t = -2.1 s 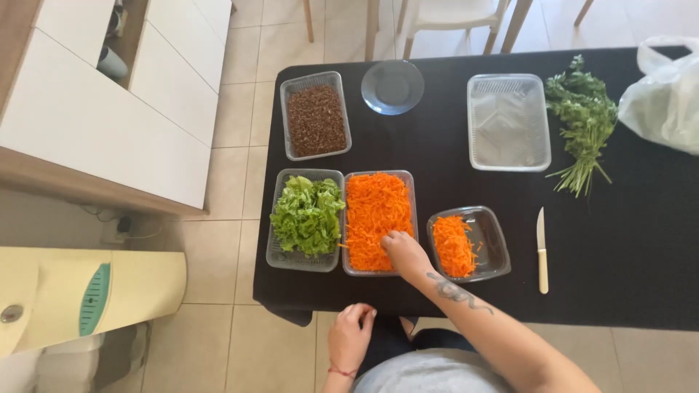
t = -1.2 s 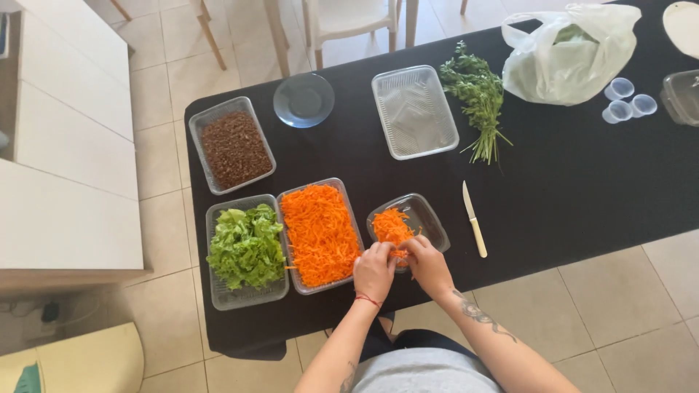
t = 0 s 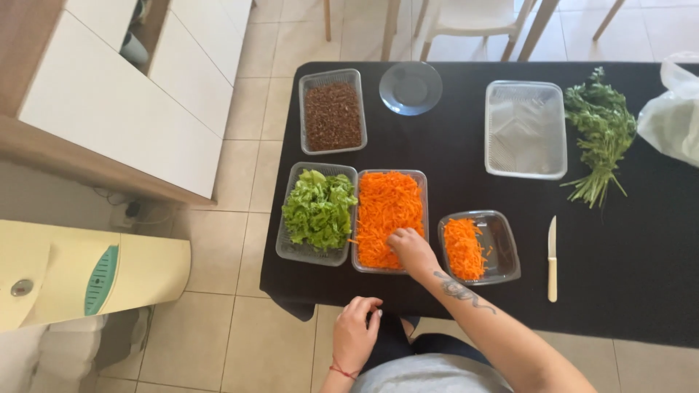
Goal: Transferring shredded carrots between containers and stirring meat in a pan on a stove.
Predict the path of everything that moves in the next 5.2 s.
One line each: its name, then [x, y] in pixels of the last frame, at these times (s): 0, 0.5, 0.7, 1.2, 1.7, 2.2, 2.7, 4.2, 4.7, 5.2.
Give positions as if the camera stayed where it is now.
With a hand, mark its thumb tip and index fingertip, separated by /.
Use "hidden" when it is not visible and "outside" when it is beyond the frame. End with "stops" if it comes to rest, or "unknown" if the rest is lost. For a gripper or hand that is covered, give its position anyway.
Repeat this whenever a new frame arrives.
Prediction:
left hand: [376, 313]/[381, 305] [412, 295]/[416, 291] [439, 278]/[442, 272] [462, 257]/[475, 250] [453, 250]/[462, 244] [454, 234]/[469, 212] [455, 251]/[459, 220] [453, 261]/[460, 244] [467, 257]/[471, 249] [463, 251]/[465, 249]
right hand: [397, 248]/[391, 250] [461, 243]/[459, 238] [473, 259]/[466, 240] [475, 260]/[475, 248] [458, 256]/[470, 225] [469, 248]/[483, 222] [484, 224]/[482, 215] [458, 279]/[470, 244] [475, 263]/[480, 235] [504, 262]/[487, 244]

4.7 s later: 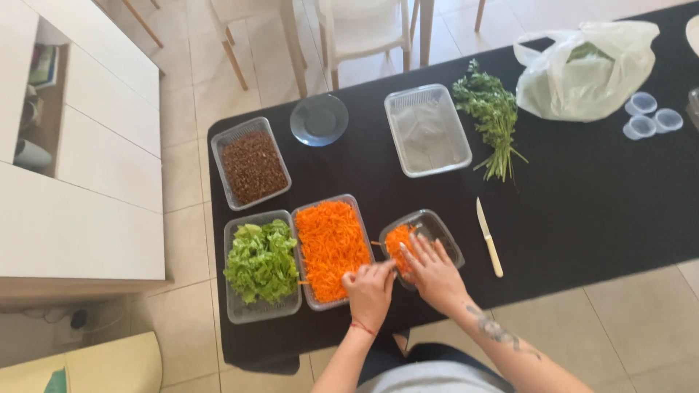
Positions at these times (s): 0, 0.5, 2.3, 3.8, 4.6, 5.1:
right hand: [407, 273]/[402, 246] [432, 263]/[412, 251] unknown

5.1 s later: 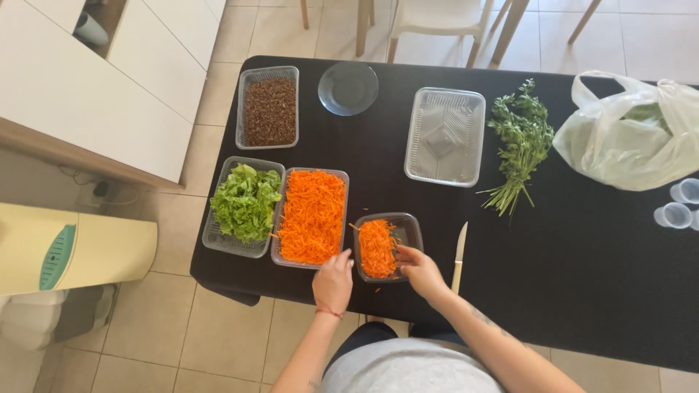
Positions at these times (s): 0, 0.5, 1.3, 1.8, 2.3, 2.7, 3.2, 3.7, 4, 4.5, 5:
knife with cream handle: [459, 260] [459, 260] [459, 260] [459, 260] [474, 252] [541, 269] [532, 260] stops
clear square plastic container: outside outside outside outside outside outside outside [669, 290] [571, 282] [472, 279] [466, 269]
left hand: [350, 263]/[350, 251] [356, 280]/[351, 269] unknown
right hand: [403, 271]/[398, 248] [397, 273]/[394, 247] [532, 346]/[543, 316] outside outside outside outside outside [661, 289]/[646, 266] [529, 304]/[523, 302] [655, 310]/[654, 328]

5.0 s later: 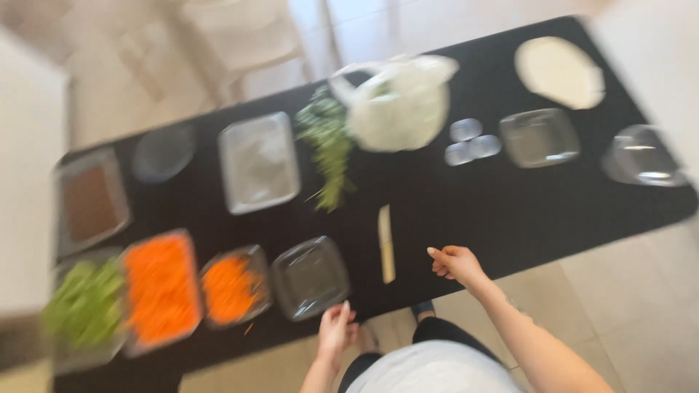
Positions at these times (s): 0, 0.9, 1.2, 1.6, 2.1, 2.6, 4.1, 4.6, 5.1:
knife with cream handle: [386, 243] [386, 243] [386, 243] [386, 243] [427, 227] [511, 207] [517, 206] stops
clear square plastic container: [310, 278] [310, 278] [310, 278] [310, 278] [310, 278] [310, 278] [310, 278] [326, 300] [388, 317]
clear square plastic container: [538, 138] [536, 141] [676, 112] [563, 141] [401, 295] [419, 262] [389, 256] stops
left hand: [348, 304]/[350, 306] [442, 286]/[432, 278] [454, 267]/[434, 253] [498, 252]/[484, 239] [436, 320]/[410, 320] [406, 284]/[395, 279] outside outside outside
right hand: [431, 250]/[437, 265] [586, 142]/[586, 137] [661, 121]/[654, 108] [601, 167]/[597, 158] [466, 226]/[443, 228] [541, 220]/[541, 211] [330, 310]/[339, 312] [359, 299]/[362, 300] [403, 323]/[420, 320]

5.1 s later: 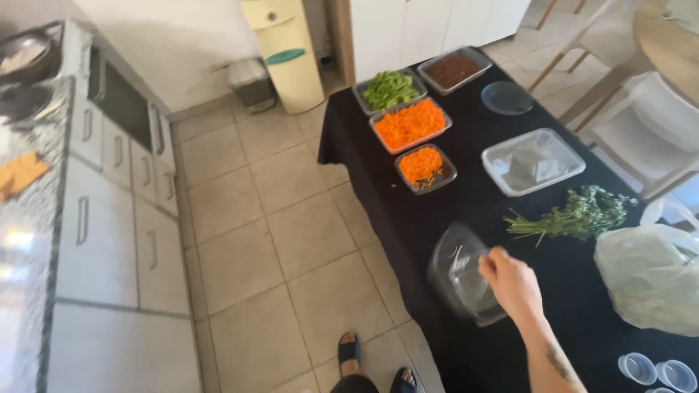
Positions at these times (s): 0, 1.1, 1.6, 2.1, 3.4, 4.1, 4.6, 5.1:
clear square plastic container: [461, 270] [325, 273] [395, 207] [441, 210] [455, 204] [455, 204] [432, 166] [347, 78]
left hand: [330, 367]/[318, 389] [238, 378]/outside unknown
right hand: [483, 262]/[488, 277] [309, 290]/[316, 300] [422, 256]/[414, 270] [462, 258]/[453, 271] [474, 289]/[463, 295] [450, 229]/[449, 239] [442, 191]/[440, 191] [407, 99]/[429, 81]

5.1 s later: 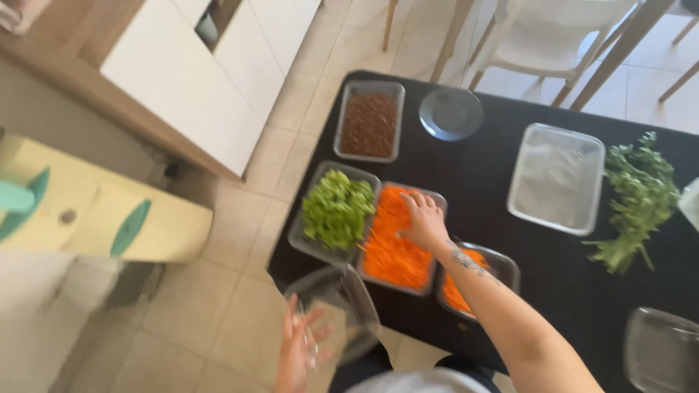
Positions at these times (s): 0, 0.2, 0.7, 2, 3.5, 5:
clear square plastic container: [333, 314] [292, 302] [297, 266] [344, 222] [379, 228] [378, 239]
handful of shredded carrots: hidden hidden [406, 201] [415, 209] [356, 230] [365, 238]
left hand: [298, 317]/[294, 298] [255, 297]/[259, 284] [262, 256]/[270, 245] [320, 216]/[314, 198] [338, 218]/[346, 205] outside
right hand: [398, 236]/[402, 194] [381, 227]/[391, 193] [379, 233]/[389, 190] [400, 221]/[423, 206] [370, 243]/[347, 222] [404, 245]/[411, 225]

